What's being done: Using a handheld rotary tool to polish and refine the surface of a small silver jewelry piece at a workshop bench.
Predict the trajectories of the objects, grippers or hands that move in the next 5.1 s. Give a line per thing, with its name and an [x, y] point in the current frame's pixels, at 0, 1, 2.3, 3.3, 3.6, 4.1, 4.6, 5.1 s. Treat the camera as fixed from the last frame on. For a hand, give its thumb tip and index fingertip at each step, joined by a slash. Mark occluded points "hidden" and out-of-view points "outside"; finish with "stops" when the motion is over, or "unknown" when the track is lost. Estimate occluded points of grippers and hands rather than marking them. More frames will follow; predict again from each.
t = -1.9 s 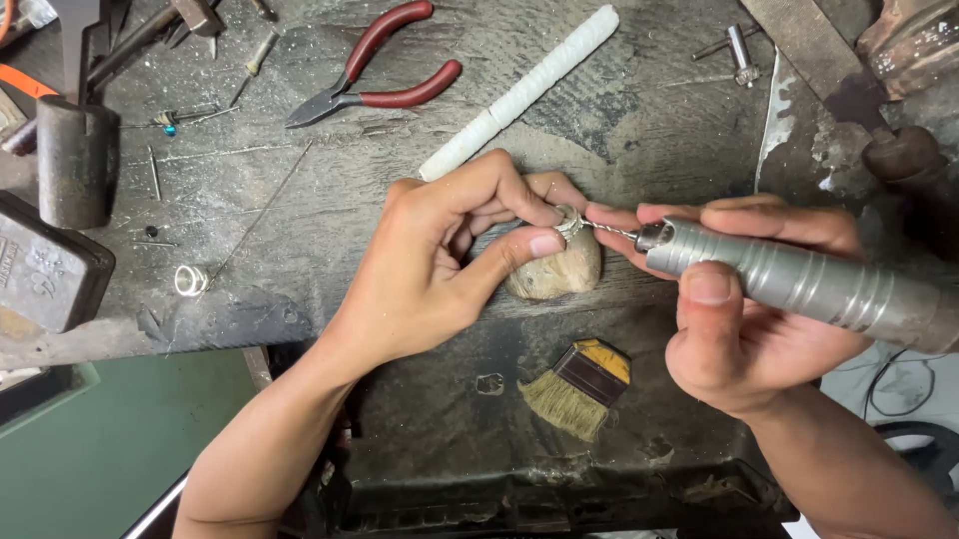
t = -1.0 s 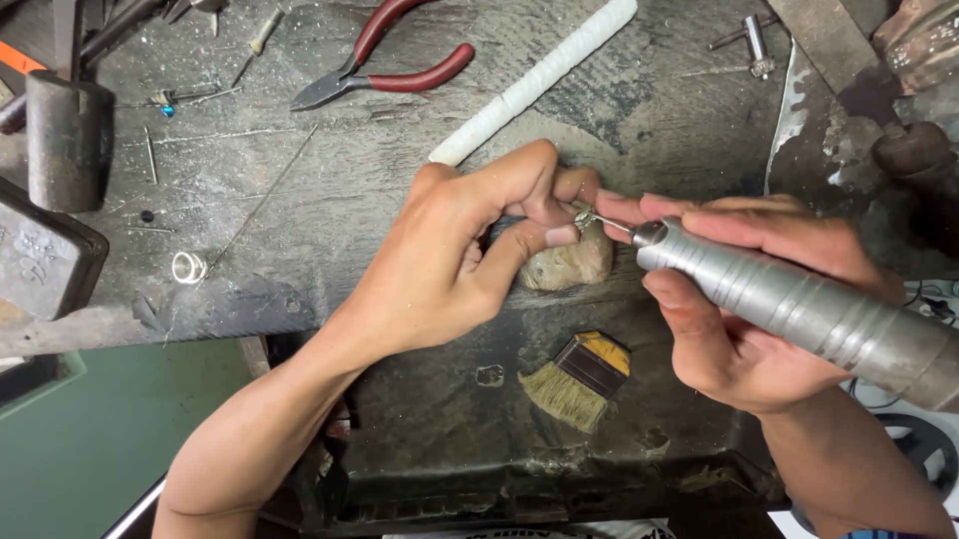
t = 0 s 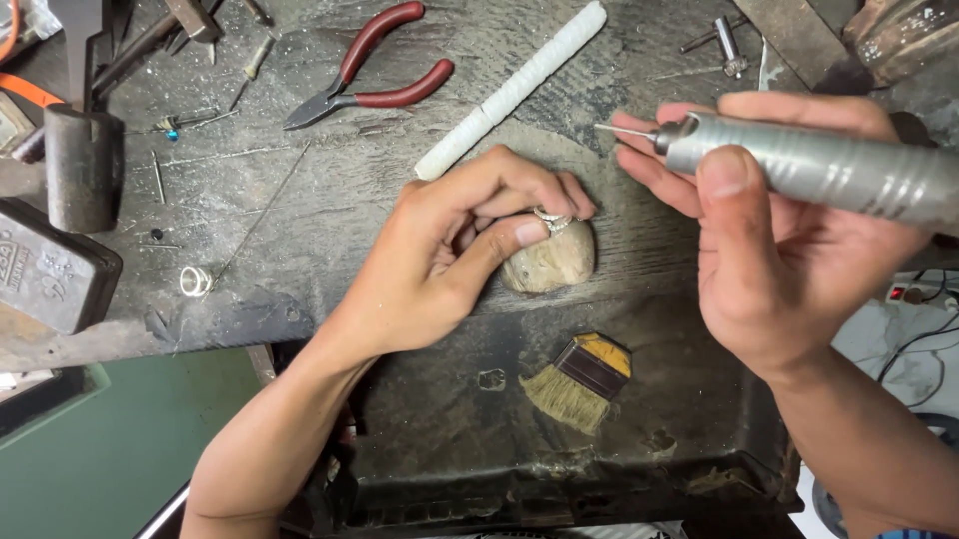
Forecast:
silver rotary tool handpiece: [817, 168] [775, 288] [780, 302] [766, 78] [752, 82] [875, 174] [791, 276] [781, 282]
left hand: [549, 224]/[565, 212] [550, 218]/[494, 237] [548, 226]/[499, 246] [539, 223]/[525, 216] [538, 223]/[529, 215] [544, 225]/[544, 213] [552, 236]/[534, 228] [550, 232]/[517, 236]
right hand: [708, 152]/[744, 101] [657, 262]/[717, 211] [613, 263]/[663, 211] [641, 67]/[666, 14] [632, 68]/[655, 27] [768, 168]/[812, 104] [682, 257]/[719, 212] [662, 258]/[705, 214]

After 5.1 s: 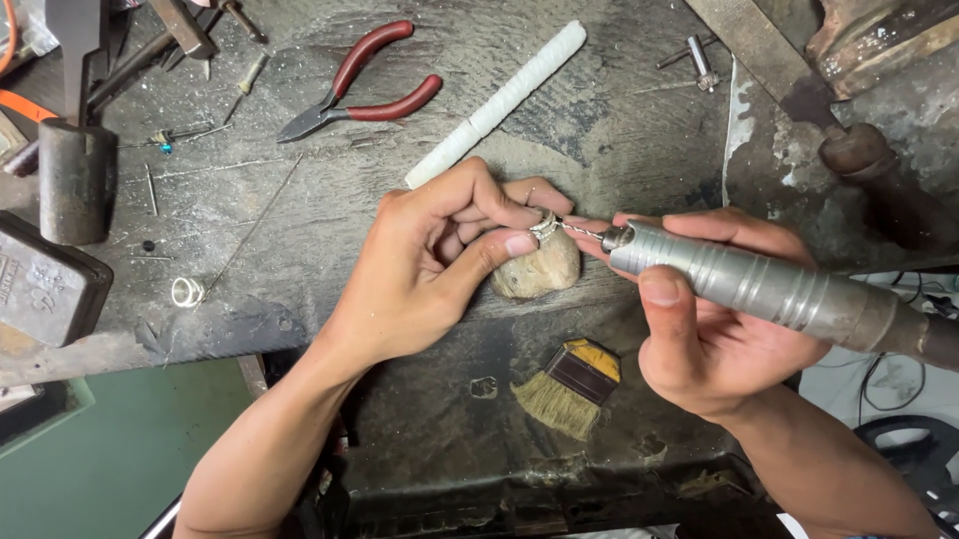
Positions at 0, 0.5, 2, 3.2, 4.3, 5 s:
silver rotary tool handpiece: [752, 283] [755, 280] [752, 284] [754, 271] [803, 271] [829, 249]
left hand: [535, 239]/[503, 243] [536, 232]/[483, 245] [540, 224]/[487, 249] [537, 226]/[487, 246] [531, 228]/[496, 240] [533, 232]/[507, 241]
right hand: [642, 262]/[681, 220] [642, 259]/[683, 217] [609, 256]/[656, 212] [617, 253]/[669, 212] [680, 248]/[709, 209] [739, 239]/[799, 193]

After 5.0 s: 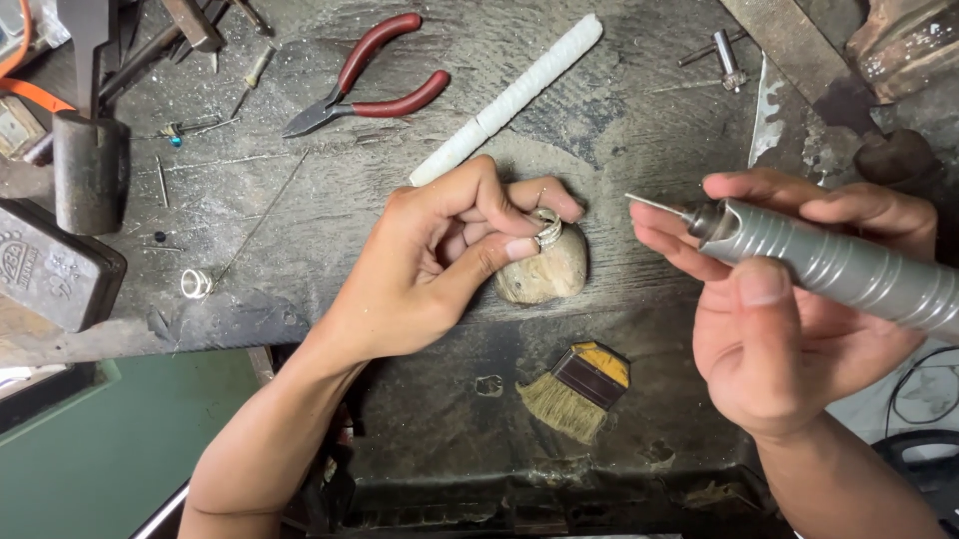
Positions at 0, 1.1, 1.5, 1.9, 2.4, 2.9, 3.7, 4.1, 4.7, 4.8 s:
silver rotary tool handpiece: [854, 273] [758, 340] [749, 345] [753, 342] [751, 343] [754, 344] [753, 341] [749, 338] [780, 332] [787, 333]
silver ring: [545, 228] [537, 233] [540, 235] [543, 235] [540, 232] [541, 232] [540, 243] [525, 246] [530, 231] [526, 220]
left hand: [535, 240]/[506, 250] [546, 248]/[560, 196] [533, 250]/[529, 243] [533, 240]/[505, 259] [534, 245]/[517, 247] [535, 245]/[515, 249] [509, 240]/[497, 256] [502, 242]/[480, 261] [533, 243]/[527, 217] [531, 238]/[537, 201]
right hand: [755, 256]/[824, 209] [645, 311]/[691, 268] [630, 329]/[673, 275] [631, 313]/[687, 260] [640, 311]/[698, 266] [638, 309]/[700, 264] [615, 301]/[675, 250] [612, 289]/[675, 248] [658, 301]/[731, 251] [665, 301]/[725, 247]

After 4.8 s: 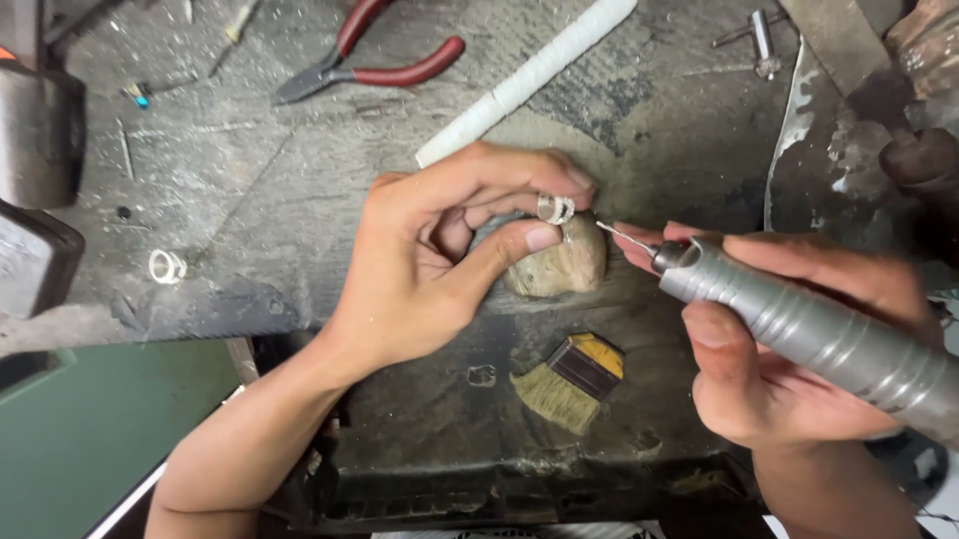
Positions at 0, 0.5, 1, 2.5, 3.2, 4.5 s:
silver rotary tool handpiece: [824, 335] [815, 294] [812, 132] [805, 306] [803, 292] [802, 284]
silver ring: [554, 208] [573, 207] [567, 217] [574, 222] stops
left hand: [558, 228]/[569, 187] [578, 245]/[564, 237] [561, 235]/[552, 236] [563, 224]/[529, 239] [564, 218]/[520, 235] [569, 218]/[510, 231]
right hand: [694, 298]/[759, 243] [704, 272]/[744, 213] [698, 107]/[726, 51] [692, 269]/[759, 225] [656, 250]/[739, 217] [648, 257]/[700, 209]

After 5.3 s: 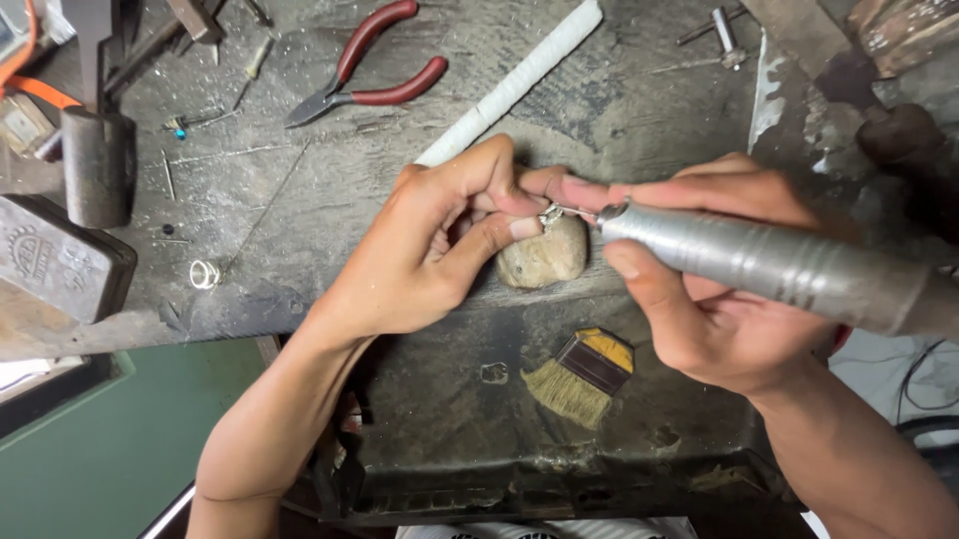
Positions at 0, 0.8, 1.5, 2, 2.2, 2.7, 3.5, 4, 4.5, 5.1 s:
silver rotary tool handpiece: [767, 262] [764, 262] [754, 279] [762, 278] [780, 288] [779, 282] [761, 279] [755, 280] [761, 267] [797, 279]
left hand: [547, 215]/[483, 221] [539, 216]/[504, 223] [530, 216]/[489, 232] [534, 212]/[490, 235] [534, 218]/[484, 227] [530, 212]/[505, 222] [537, 212]/[491, 240] [526, 213]/[479, 230] [535, 219]/[479, 233] [528, 220]/[504, 227]
right hand: [611, 249]/[657, 195] [635, 250]/[684, 194] [606, 255]/[648, 201] [601, 254]/[650, 202] [631, 263]/[682, 211] [649, 259]/[693, 209] [624, 262]/[667, 206] [603, 257]/[648, 198] [606, 251]/[650, 190] [654, 254]/[696, 198]

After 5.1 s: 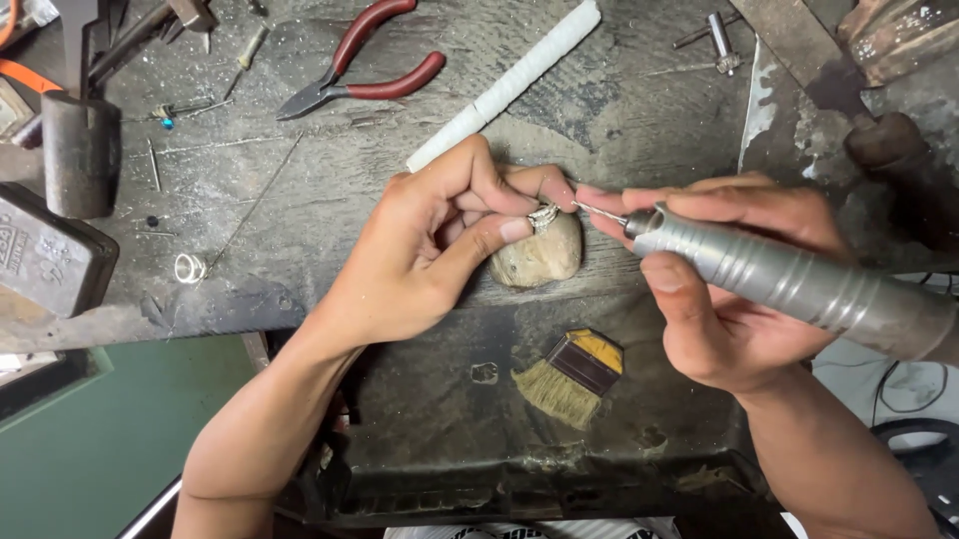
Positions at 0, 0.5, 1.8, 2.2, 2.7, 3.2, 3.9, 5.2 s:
silver rotary tool handpiece: [791, 281] [766, 280] [780, 257] [771, 219] [716, 139] [700, 131] [740, 197] [758, 201]
silver ring: [542, 216] [534, 212] [542, 209] [533, 208] [507, 198] [505, 191] [509, 181] [521, 182]
left hand: [525, 219]/[502, 225] [530, 228]/[494, 215] [536, 231]/[535, 228] [544, 235]/[517, 232] [495, 199]/[516, 179] [488, 189]/[513, 172] [500, 194]/[525, 141] [519, 214]/[544, 150]
right hand: [650, 255]/[693, 200] [638, 268]/[666, 215] [672, 243]/[693, 189] [654, 205]/[690, 145] [592, 124]/[621, 62] [576, 115]/[609, 60] [627, 191]/[656, 129] [662, 184]/[689, 123]

